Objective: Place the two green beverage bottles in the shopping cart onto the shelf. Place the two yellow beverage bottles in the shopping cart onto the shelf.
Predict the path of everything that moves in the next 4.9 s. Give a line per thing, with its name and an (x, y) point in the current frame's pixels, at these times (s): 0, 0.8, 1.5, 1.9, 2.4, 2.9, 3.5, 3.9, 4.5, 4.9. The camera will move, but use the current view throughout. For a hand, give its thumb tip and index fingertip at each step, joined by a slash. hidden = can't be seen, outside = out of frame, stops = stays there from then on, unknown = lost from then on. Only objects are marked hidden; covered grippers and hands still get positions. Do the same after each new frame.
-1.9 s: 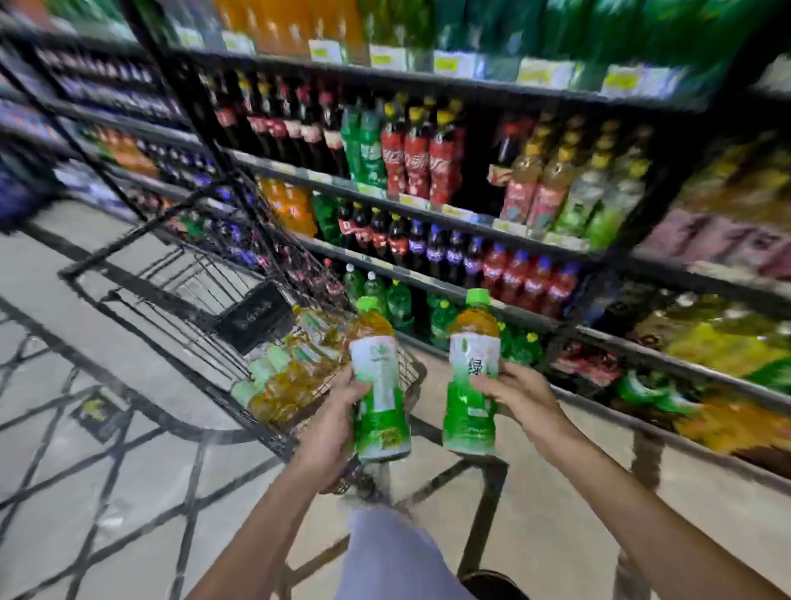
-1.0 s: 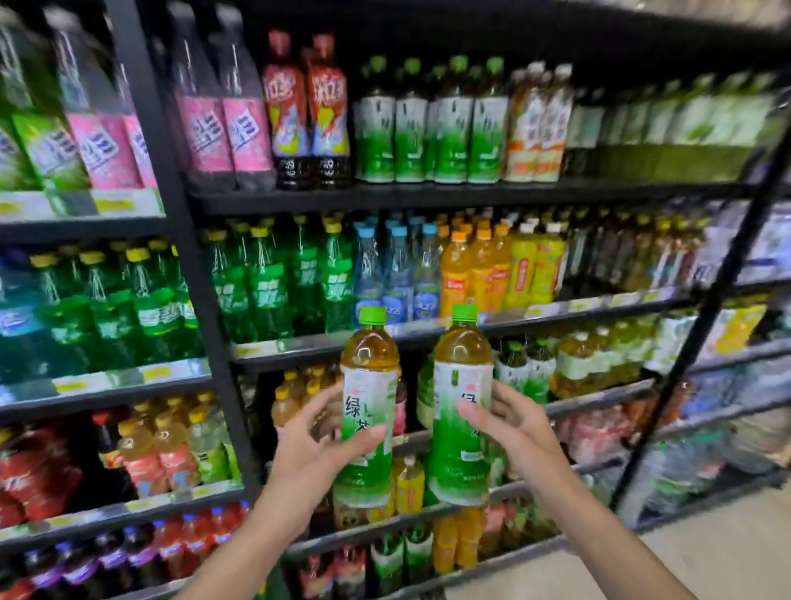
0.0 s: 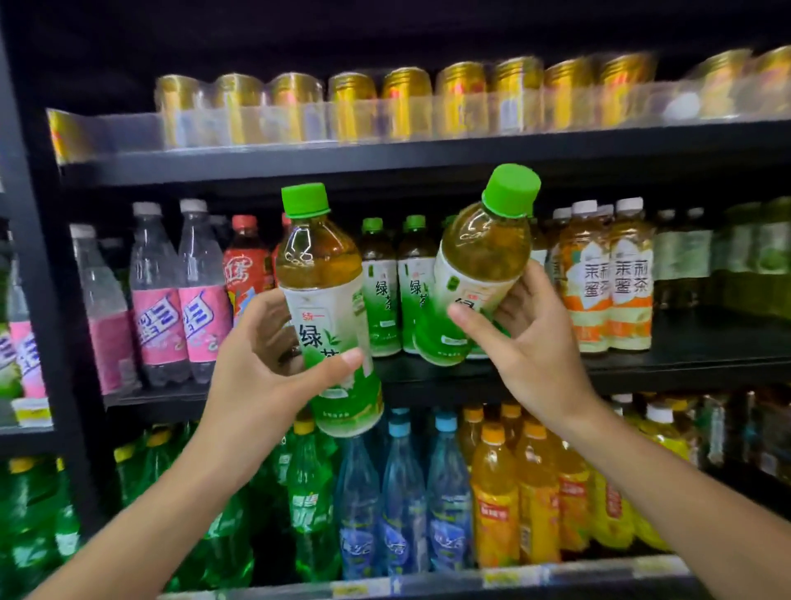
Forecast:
green tea bottle with green cap: (329, 314) (334, 313) (362, 292) (377, 294) (377, 291) (384, 287) (389, 287) (389, 287) hidden hidden
green tea bottle with green cap: (472, 272) (427, 292) (429, 290) (431, 290) (429, 288) (436, 287) (436, 287) (436, 287) hidden hidden
left hand: (360, 364)/(326, 302) (370, 343)/(325, 301) (387, 318)/(351, 277) (399, 307)/(366, 280) (384, 345)/(397, 285) (442, 355)/(449, 305) (441, 353)/(444, 304) (429, 361)/(428, 304) outside unknown
right hand: (455, 309)/(480, 259) (413, 300)/(441, 290) (420, 363)/(414, 288) (422, 364)/(417, 290) (428, 360)/(419, 294) (474, 343)/(472, 284) (478, 343)/(477, 292) (482, 339)/(480, 290) outside unknown

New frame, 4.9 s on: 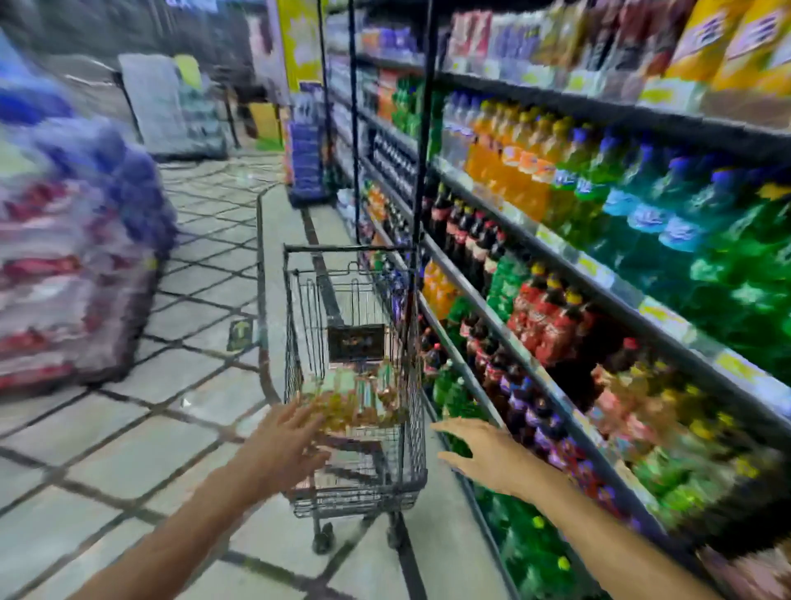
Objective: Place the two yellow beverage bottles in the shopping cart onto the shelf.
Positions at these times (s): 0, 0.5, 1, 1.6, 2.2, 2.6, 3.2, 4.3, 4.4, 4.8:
amber tea bottle with yellow cap: (384, 387) (384, 387) (384, 387) (380, 385) (343, 403) (336, 402) (328, 408) (327, 400) (326, 389) (321, 377)
amber tea bottle with yellow cap: (366, 398) (366, 398) (366, 398) (366, 398) (366, 398) (363, 400) (362, 420) (365, 405) (367, 396) (374, 392)
left hand: (343, 452)/(334, 418) (333, 398)/(323, 387) (348, 390)/(343, 382) (355, 390)/(355, 392) (348, 398)/(343, 397) (342, 395)/(337, 396) (335, 402)/(328, 403) (330, 392)/(325, 395) (329, 382)/(325, 383) (325, 370)/(319, 368)
right hand: (430, 448)/(432, 423) (384, 397)/(390, 385) (374, 389)/(383, 378) (371, 383)/(378, 385) (363, 381)/(375, 382) (355, 386)/(370, 378) (350, 411)/(369, 397) (358, 387)/(366, 387) (363, 380)/(366, 378) (367, 366)/(379, 372)

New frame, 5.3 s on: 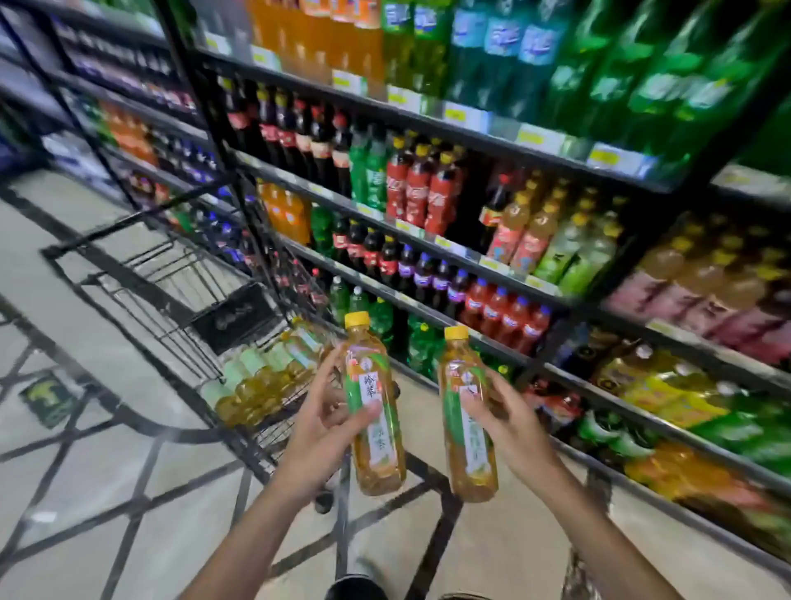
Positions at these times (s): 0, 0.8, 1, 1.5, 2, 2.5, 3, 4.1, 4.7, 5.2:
amber tea bottle with yellow cap: (371, 405) outside outside outside hidden outside outside outside outside outside
amber tea bottle with yellow cap: (466, 414) outside hidden hidden hidden outside outside outside outside outside
left hand: (378, 409)/(347, 344) outside outside outside outside outside outside outside outside outside
right hand: (463, 394)/(463, 368) outside unknown

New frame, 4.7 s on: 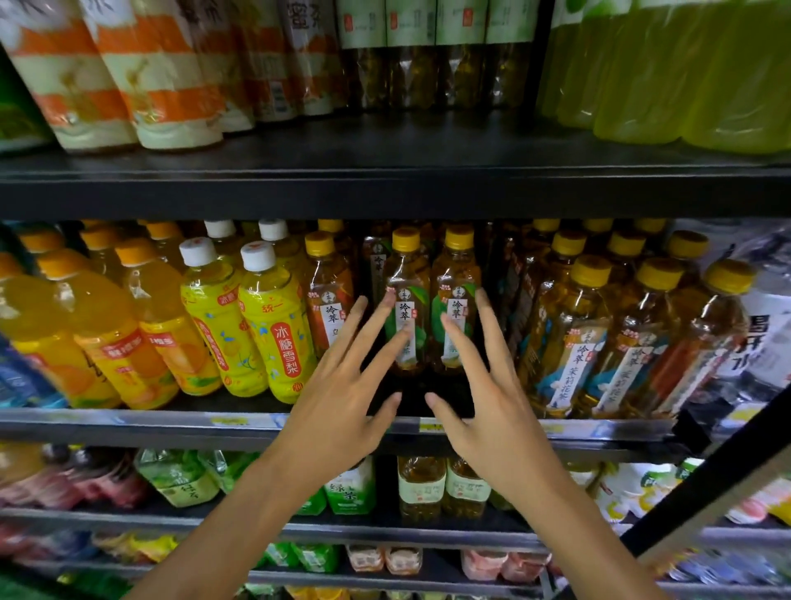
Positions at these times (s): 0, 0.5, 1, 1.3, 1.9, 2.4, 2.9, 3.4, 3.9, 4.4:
amber tea bottle with yellow cap: (456, 298) (446, 317) stops
left hand: (400, 393)/(408, 324) outside/(47, 574) unknown
right hand: (428, 394)/(444, 315) (169, 579)/(123, 528) outside outside outside outside outside outside outside outside

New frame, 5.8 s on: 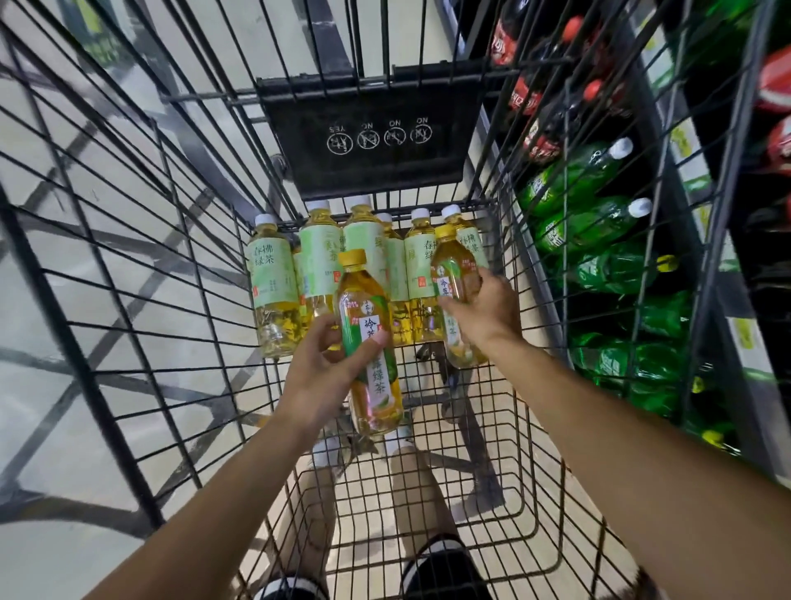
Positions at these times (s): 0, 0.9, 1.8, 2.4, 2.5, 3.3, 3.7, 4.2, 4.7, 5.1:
amber tea bottle with yellow cap: (457, 297) outside hidden hidden hidden hidden hidden hidden hidden hidden

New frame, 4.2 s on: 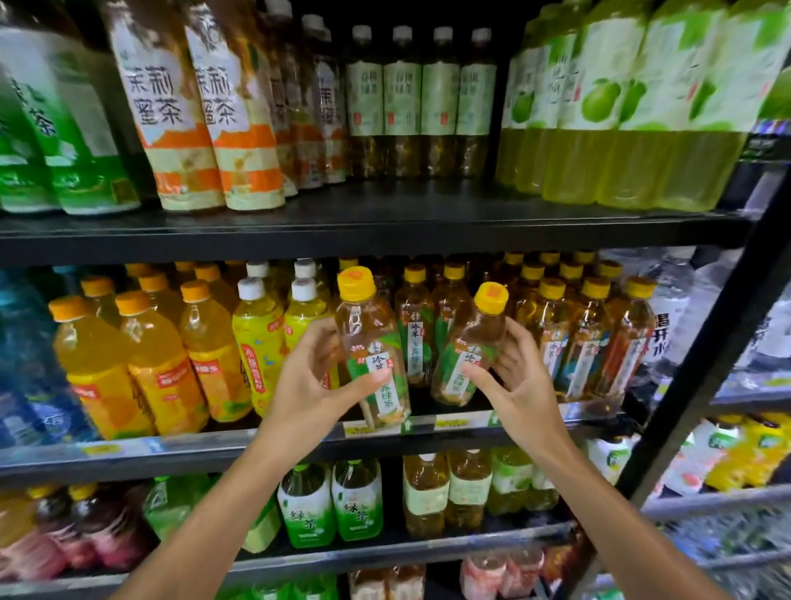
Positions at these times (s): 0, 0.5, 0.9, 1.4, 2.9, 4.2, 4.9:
amber tea bottle with yellow cap: (373, 350) (414, 343) (425, 352) (426, 353) (359, 415) hidden hidden
amber tea bottle with yellow cap: (470, 345) (469, 352) (468, 352) (470, 349) (396, 448) hidden hidden
left hand: (387, 381)/(365, 330) (414, 372)/(394, 319) (427, 371)/(403, 323) (413, 384)/(396, 335) outside unknown
right hand: (466, 369)/(492, 318) (460, 371)/(492, 326) (458, 365)/(485, 324) (469, 360)/(485, 321) outside outside outside

